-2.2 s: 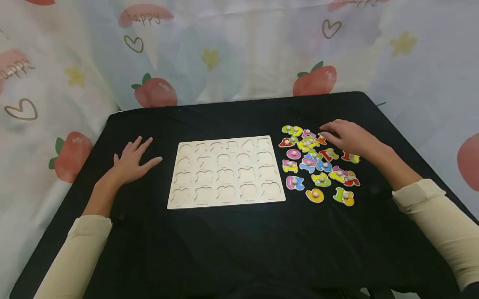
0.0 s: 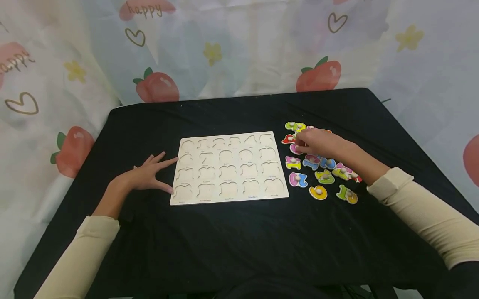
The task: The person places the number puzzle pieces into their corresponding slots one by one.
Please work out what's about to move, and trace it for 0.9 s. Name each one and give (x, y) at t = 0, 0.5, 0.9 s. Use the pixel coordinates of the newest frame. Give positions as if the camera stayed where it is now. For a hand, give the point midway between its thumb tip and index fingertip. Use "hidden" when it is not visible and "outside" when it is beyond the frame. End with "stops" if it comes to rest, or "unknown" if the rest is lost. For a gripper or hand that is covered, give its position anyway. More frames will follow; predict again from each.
pink number 0 puzzle piece: (296, 149) (287, 146) (277, 145)
right hand: (306, 151) (296, 148) (286, 146)

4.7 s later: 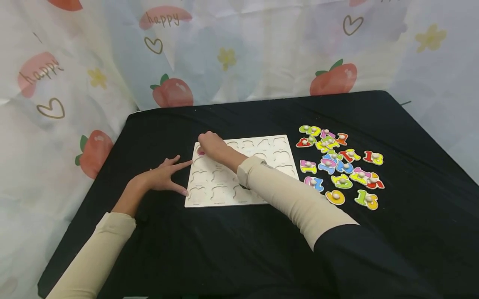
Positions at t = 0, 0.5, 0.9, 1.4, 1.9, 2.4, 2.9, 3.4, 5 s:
right hand: (210, 149) (209, 147) (209, 147) (210, 148) (220, 143) (247, 128) (277, 124) (303, 126) (354, 136)

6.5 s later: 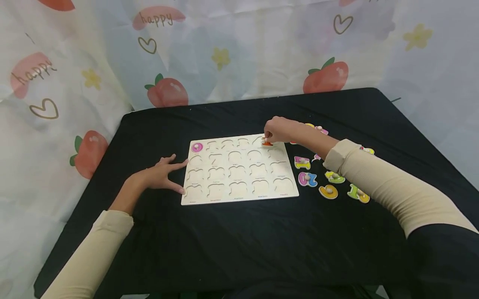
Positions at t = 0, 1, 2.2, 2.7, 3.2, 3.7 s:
red-orange number 1 puzzle piece: (267, 142) (232, 147) (212, 147) stops
right hand: (276, 141) (240, 146) (221, 146) (221, 147) (225, 138) (270, 120)

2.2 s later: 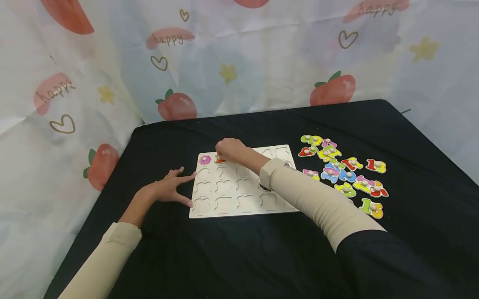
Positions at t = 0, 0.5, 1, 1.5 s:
right hand: (229, 157) (228, 158) (232, 149) (277, 132)

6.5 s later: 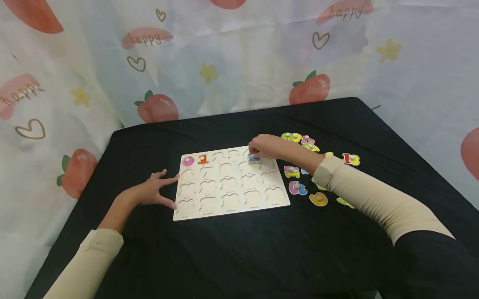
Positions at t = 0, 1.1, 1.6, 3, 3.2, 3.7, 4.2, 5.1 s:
blue number 2 puzzle piece: (254, 159) (220, 158) stops
right hand: (262, 156) (228, 156) (226, 156) (297, 136) (299, 133) (306, 131) (320, 131) (320, 144)

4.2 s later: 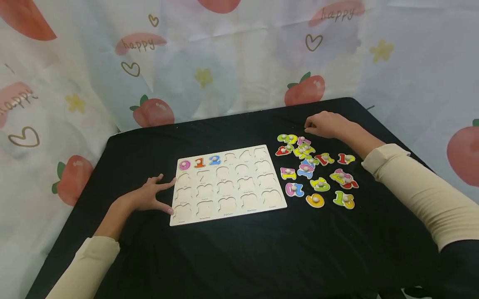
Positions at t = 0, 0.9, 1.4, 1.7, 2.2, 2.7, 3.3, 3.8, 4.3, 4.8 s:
green number 3 puzzle piece: (290, 148) (290, 148) (290, 148) (290, 148) (288, 148) (279, 145) (261, 155) (246, 157) (236, 158) (229, 158)
right hand: (314, 132) (314, 145) (311, 144) (302, 146) (295, 146) (287, 143) (267, 152) (253, 156) (243, 156) (237, 155)

